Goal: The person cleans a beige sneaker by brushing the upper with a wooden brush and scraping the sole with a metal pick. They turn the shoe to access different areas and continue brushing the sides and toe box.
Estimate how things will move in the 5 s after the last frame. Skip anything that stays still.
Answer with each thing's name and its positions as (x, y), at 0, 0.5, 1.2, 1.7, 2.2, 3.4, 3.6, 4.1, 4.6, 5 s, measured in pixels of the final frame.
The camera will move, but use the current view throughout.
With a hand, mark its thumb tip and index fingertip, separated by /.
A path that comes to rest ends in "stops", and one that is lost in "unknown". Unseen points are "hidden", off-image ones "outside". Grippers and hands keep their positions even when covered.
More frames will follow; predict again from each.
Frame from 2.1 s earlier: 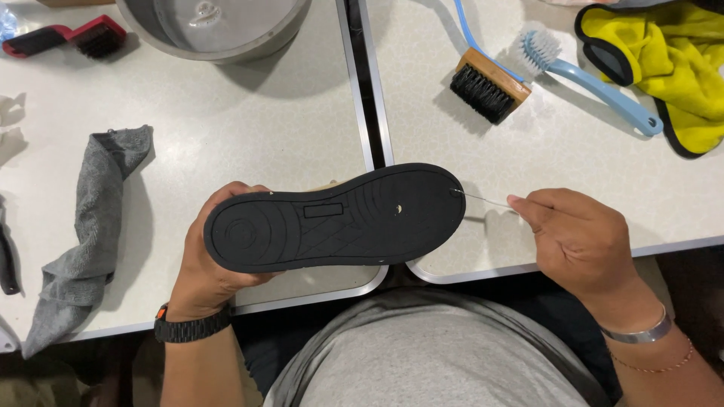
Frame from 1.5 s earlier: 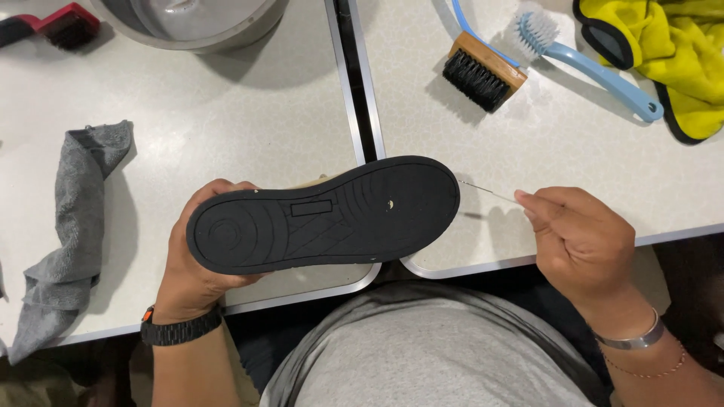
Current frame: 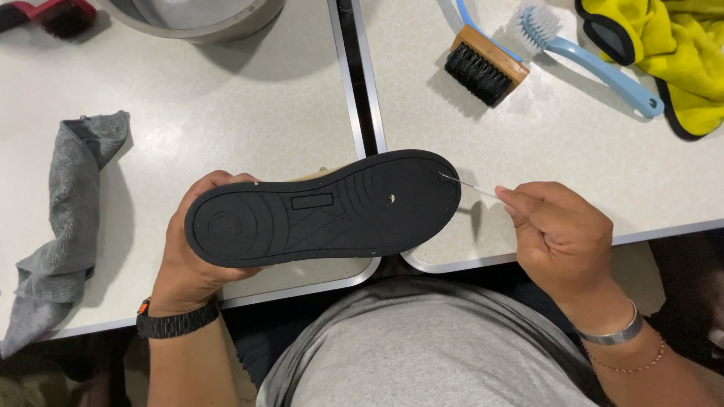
thin metal pick: (494, 196) (499, 203) (473, 231) (466, 237) (427, 234) (410, 218) (412, 225) (383, 242) (541, 148) (612, 71)
right hand: (512, 202)/(499, 192) (512, 212)/(502, 201) (499, 235)/(481, 225) (486, 240)/(476, 231) (464, 230)/(436, 228) (445, 210)/(417, 214) (438, 221)/(418, 221) (410, 237)/(386, 238) (561, 161)/(547, 142) (626, 88)/(619, 81)

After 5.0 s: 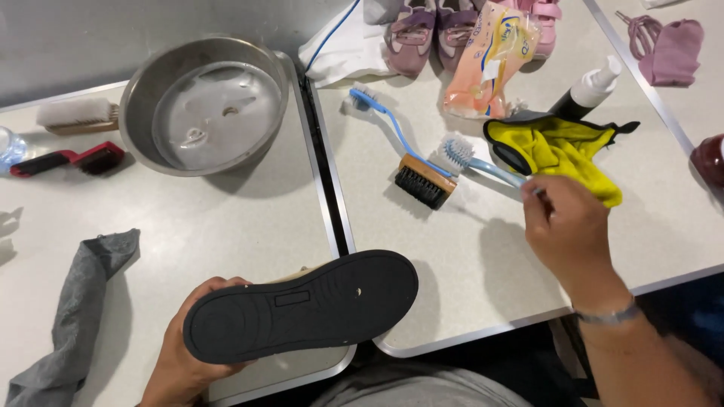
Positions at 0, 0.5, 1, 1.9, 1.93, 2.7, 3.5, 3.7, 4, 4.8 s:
beige sneaker with black sole: (301, 308) (308, 308) (330, 285) (322, 308) (323, 308) (324, 306) (351, 286) (353, 281) (343, 245) (330, 214)
thin metal pick: (518, 181) (435, 127) stops
wooden brush with black bristles: (425, 182) (425, 182) (425, 182) (425, 182) (425, 182) (451, 254) (496, 225) (485, 237) (470, 258) (433, 266)
left hand: (258, 359)/(234, 284) (261, 360)/(237, 288) (195, 319)/(227, 287) (336, 318)/(299, 348) (331, 315)/(300, 350) (267, 340)/(207, 276) (329, 350)/(272, 302) (319, 352)/(284, 298) (313, 318)/(269, 265) (310, 289)/(268, 238)
right hand: (529, 194)/(523, 189) (448, 222)/(447, 203) (424, 278)/(417, 243) (435, 208)/(442, 170) (432, 205)/(439, 171) (469, 275)/(462, 241) (507, 249)/(526, 244) (498, 261)/(494, 207) (481, 293)/(458, 219) (445, 313)/(432, 236)

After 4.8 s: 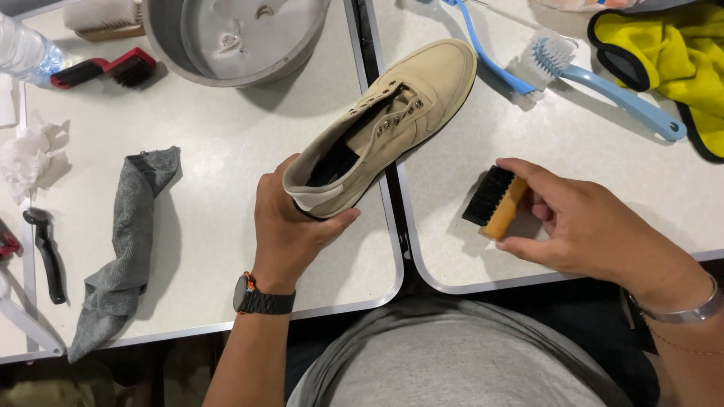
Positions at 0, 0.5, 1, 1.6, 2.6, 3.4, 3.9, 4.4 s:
beige sneaker with black sole: (382, 128) (380, 126) (378, 130) (385, 128) (379, 131) (386, 139) (342, 179) (380, 132)
wooden brush with black bristles: (496, 200) (499, 206) (497, 208) (493, 203) (506, 211) (496, 202) (527, 198) (599, 177)
left hand: (354, 216)/(310, 157) (359, 216)/(312, 161) (358, 218)/(312, 161) (361, 215)/(325, 158) (357, 222)/(316, 161) (361, 212)/(319, 160) (358, 209)/(314, 175) (355, 214)/(312, 161)
right hand: (504, 252)/(499, 164) (491, 246)/(499, 156) (487, 247)/(515, 169) (485, 249)/(513, 165) (511, 252)/(520, 176) (498, 240)/(512, 170) (543, 223)/(537, 170) (636, 205)/(588, 138)

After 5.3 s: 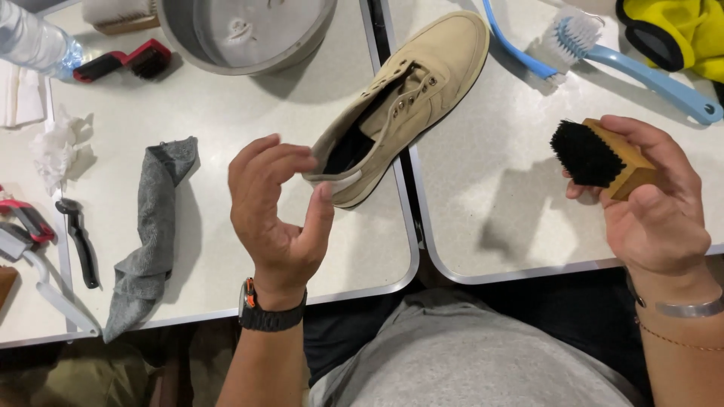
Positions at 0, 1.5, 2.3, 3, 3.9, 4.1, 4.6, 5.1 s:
beige sneaker with black sole: (398, 107) (413, 109) (413, 105) (410, 111) (421, 105) (420, 100) (405, 98) (395, 108)
wooden brush with black bristles: (603, 157) (456, 82) (419, 139) (473, 67) (451, 113) (460, 126) (461, 133) (481, 110)
left hand: (328, 180)/(317, 172) (382, 132)/(392, 117) (382, 130)/(390, 120) (382, 134)/(388, 120) (378, 128)/(383, 120) (371, 124)/(375, 114) (365, 119)/(372, 113) (365, 121)/(372, 114)
right hand: (640, 192)/(607, 124) (444, 118)/(473, 56) (422, 175)/(443, 98) (451, 112)/(481, 45) (449, 156)/(469, 78) (457, 164)/(470, 90) (451, 180)/(457, 93) (460, 156)/(491, 75)

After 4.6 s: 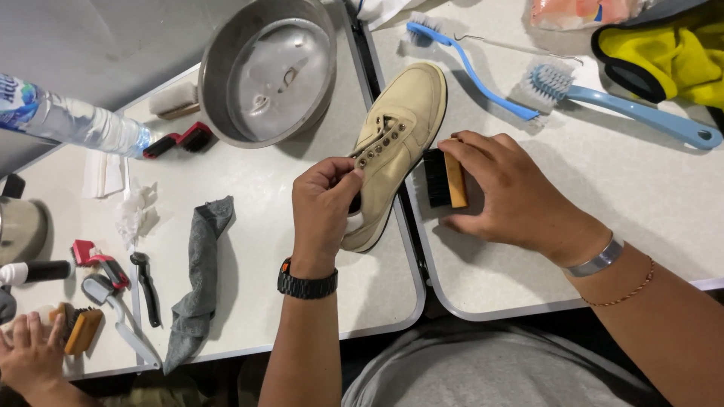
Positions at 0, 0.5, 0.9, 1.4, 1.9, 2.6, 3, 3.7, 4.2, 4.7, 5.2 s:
beige sneaker with black sole: (390, 154) (384, 162) (378, 170) (384, 161) (378, 166) (387, 156) (385, 164) (387, 163) (390, 162) (385, 167) (391, 162)
wooden brush with black bristles: (446, 179) (462, 157) (411, 137) (368, 225) (381, 157) (369, 227) (380, 232) (392, 179) (373, 228) (403, 153) (383, 237)
right hand: (443, 221)/(437, 145) (446, 200)/(468, 124) (379, 177)/(422, 118) (359, 254)/(367, 180) (361, 199)/(390, 132) (364, 264)/(372, 187) (373, 262)/(383, 193) (372, 228)/(402, 191) (368, 260)/(378, 193) (386, 210)/(405, 142) (378, 259)/(381, 196)

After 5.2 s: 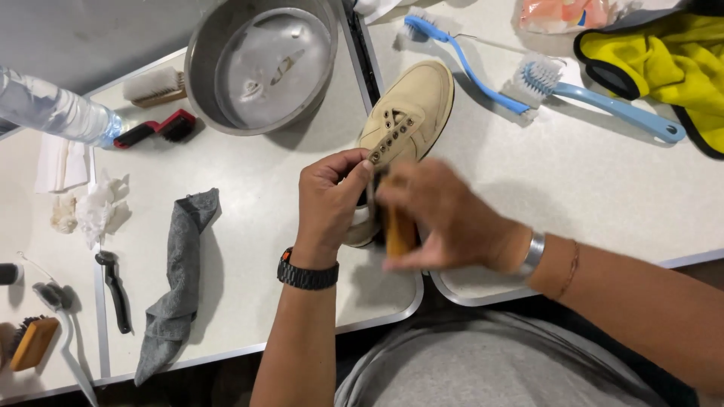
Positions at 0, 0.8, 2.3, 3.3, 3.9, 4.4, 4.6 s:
beige sneaker with black sole: (396, 149) (392, 150) (388, 149) (389, 145) (378, 148) (358, 171) (352, 168)
wooden brush with black bristles: (394, 220) (426, 139) (403, 212) (413, 196) (386, 247) (391, 196) (368, 269)
left hand: (370, 165)/(378, 160) (360, 162)/(368, 157) (365, 219)/(367, 222) (354, 227)/(375, 222) (366, 220)/(351, 218) (337, 230)/(360, 242) (336, 227)/(326, 254)
right hand: (387, 244)/(393, 178) (399, 188)/(419, 131) (396, 244)/(406, 169) (407, 233)/(422, 168) (387, 280)/(385, 208) (380, 259)/(393, 181) (378, 316)/(357, 244)

